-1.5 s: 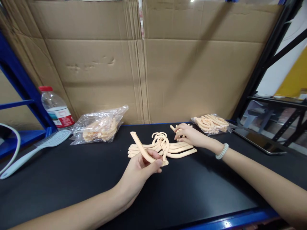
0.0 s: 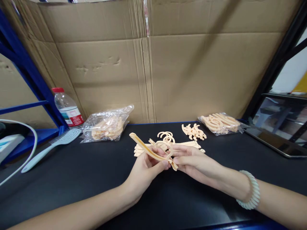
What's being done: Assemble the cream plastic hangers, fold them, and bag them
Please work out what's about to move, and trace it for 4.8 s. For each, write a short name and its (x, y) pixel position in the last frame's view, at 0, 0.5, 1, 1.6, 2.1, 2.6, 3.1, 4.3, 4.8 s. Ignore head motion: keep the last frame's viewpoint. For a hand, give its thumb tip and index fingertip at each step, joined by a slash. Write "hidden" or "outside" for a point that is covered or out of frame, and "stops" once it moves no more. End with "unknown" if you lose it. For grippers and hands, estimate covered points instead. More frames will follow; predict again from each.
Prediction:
cream plastic hanger with hook: (166, 160) (161, 157) (166, 161) (170, 163) (168, 161) (157, 137) (167, 141) (164, 138) (166, 129)
cream plastic hanger arm: (161, 148) (178, 144) (177, 140) (178, 141) (180, 141) (179, 137) (184, 145) hidden hidden
cream plastic hanger with hook: (170, 153) (170, 153) (170, 153) (170, 153) (170, 153) (170, 153) (170, 153) (165, 148) (168, 137)
cream plastic hanger with hook: hidden hidden hidden hidden hidden (168, 147) (168, 147) (165, 144) (167, 134)
cream plastic hanger with hook: hidden hidden hidden hidden hidden (168, 144) (168, 144) (165, 141) (166, 131)
left hand: (171, 161)/(163, 156) (169, 158)/(163, 155) (173, 165)/(168, 163) (172, 166)/(168, 164) (171, 163)/(167, 159) (151, 138)/(146, 139) (145, 147)/(142, 143) (160, 157)/(157, 141) (162, 143)/(160, 133)
right hand: (173, 164)/(168, 151) (173, 154)/(171, 152) (173, 154)/(166, 146) (172, 159)/(169, 159) (172, 163)/(174, 159) (184, 137)/(186, 134) (196, 147)/(198, 145) (174, 154)/(172, 138) (174, 142)/(173, 131)

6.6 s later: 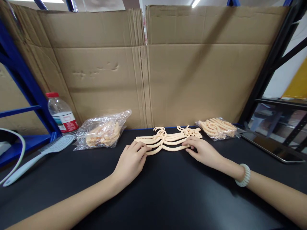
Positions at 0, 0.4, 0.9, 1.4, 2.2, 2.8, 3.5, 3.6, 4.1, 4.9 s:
cream plastic hanger with hook: (162, 146) (163, 146) (163, 146) (163, 147) (162, 148) (161, 142) (159, 144) (159, 144) (159, 145) (155, 136)
small cream hanger end piece: hidden hidden hidden (198, 135) (202, 127) (198, 132) (194, 141) (194, 141) (194, 142) (201, 132)
left hand: (145, 153)/(151, 153) (148, 155)/(153, 155) (146, 156)/(152, 152) (148, 156)/(153, 150) (149, 153)/(151, 155) (148, 151)/(151, 147) (148, 151)/(151, 149) (148, 151)/(152, 149) (147, 152)/(152, 149) (147, 150)/(151, 145)
right hand: (189, 149)/(183, 148) (189, 149)/(184, 148) (205, 130)/(202, 131) (198, 138)/(198, 139) (207, 121)/(205, 123) (190, 141)/(189, 140) (192, 147)/(195, 146) (191, 147)/(194, 146) (190, 151)/(194, 149) (194, 136)/(192, 136)

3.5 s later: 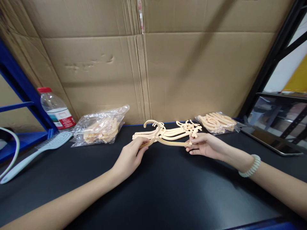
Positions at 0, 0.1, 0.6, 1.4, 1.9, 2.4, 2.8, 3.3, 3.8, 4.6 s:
cream plastic hanger with hook: (157, 139) (157, 139) (157, 140) (153, 131) (159, 154) (162, 155) (162, 156) stops
small cream hanger end piece: (193, 135) (193, 135) (193, 137) (200, 126) (205, 147) (210, 152) (211, 152) (209, 152) (207, 153) (206, 151)
left hand: (146, 147)/(150, 144) (146, 146)/(150, 144) (145, 147)/(150, 145) (145, 145)/(149, 140) (137, 159)/(145, 160) (144, 160)/(148, 165) (142, 160)/(144, 161) (134, 163)/(135, 163) (130, 160)/(130, 159) (135, 142)/(138, 141)
right hand: (191, 141)/(193, 140) (190, 141)/(193, 141) (188, 146)/(193, 144) (192, 130)/(191, 130) (204, 146)/(204, 145) (207, 154)/(209, 152) (205, 149)/(207, 149) (207, 156)/(206, 152) (205, 155)/(207, 152) (193, 142)/(195, 143)

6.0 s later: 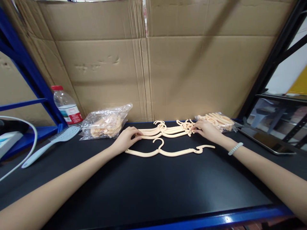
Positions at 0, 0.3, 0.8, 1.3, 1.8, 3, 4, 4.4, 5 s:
cream plastic hanger with hook: (161, 133) (161, 133) (160, 125) (160, 127) (161, 127) (163, 128) (160, 123) (158, 129) (161, 156)
small cream hanger end piece: (192, 127) (193, 126) (199, 119) (190, 118) (197, 124) (196, 126) (199, 124) (204, 121) (205, 150)
left hand: (141, 138)/(142, 137) (141, 136)/(142, 137) (138, 133)/(139, 133) (139, 137)/(139, 137) (139, 137)/(139, 137) (139, 137)/(139, 139) (141, 137)/(139, 138) (135, 139)/(133, 140) (133, 157)/(131, 159)
right hand: (193, 130)/(192, 132) (194, 127)/(192, 129) (206, 113)/(204, 113) (193, 125)/(194, 123) (192, 128)/(195, 130) (187, 134)/(191, 133) (193, 123)/(191, 126) (200, 121)/(198, 119) (205, 149)/(203, 148)

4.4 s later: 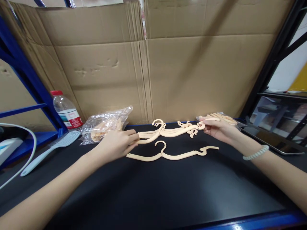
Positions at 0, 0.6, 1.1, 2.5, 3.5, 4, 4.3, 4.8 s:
cream plastic hanger with hook: (160, 132) (163, 160) (163, 160) (164, 152) stops
small cream hanger end piece: (206, 122) (208, 152) (206, 154) (201, 146) (206, 146) stops
left hand: (136, 142)/(134, 144) (135, 162)/(132, 164) (138, 166)/(139, 161) (144, 155)/(149, 155) (137, 138)/(140, 137) (138, 137)/(141, 137) stops
right hand: (202, 122)/(200, 120) (209, 152)/(207, 150) (203, 154)/(194, 147) (193, 152)/(192, 150) (203, 128)/(202, 132) (201, 128)/(197, 130) (197, 128)/(199, 131) (207, 126)/(203, 128)

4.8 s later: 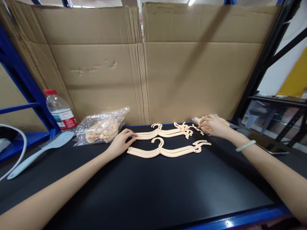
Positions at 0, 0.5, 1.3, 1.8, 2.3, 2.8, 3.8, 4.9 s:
cream plastic hanger with hook: (158, 132) (159, 131) (152, 117) (157, 125) (159, 126) (160, 128) (161, 130) (161, 130)
cream plastic hanger arm: (170, 132) (170, 132) (167, 124) (172, 132) (174, 133) (176, 135) (176, 136) (176, 138)
small cream hanger end piece: (197, 128) (196, 128) (194, 126) (192, 120) (198, 115) (196, 124) (196, 124) (193, 126)
left hand: (136, 138)/(137, 138) (138, 137)/(138, 138) (130, 131)/(130, 132) (134, 140)/(134, 142) stops
right hand: (202, 127)/(198, 129) (202, 132)/(199, 133) (199, 128)/(196, 130) (201, 118)/(198, 117) (191, 126)/(190, 126) (190, 132)/(192, 133) (188, 136)/(191, 133) (188, 137)/(194, 137)

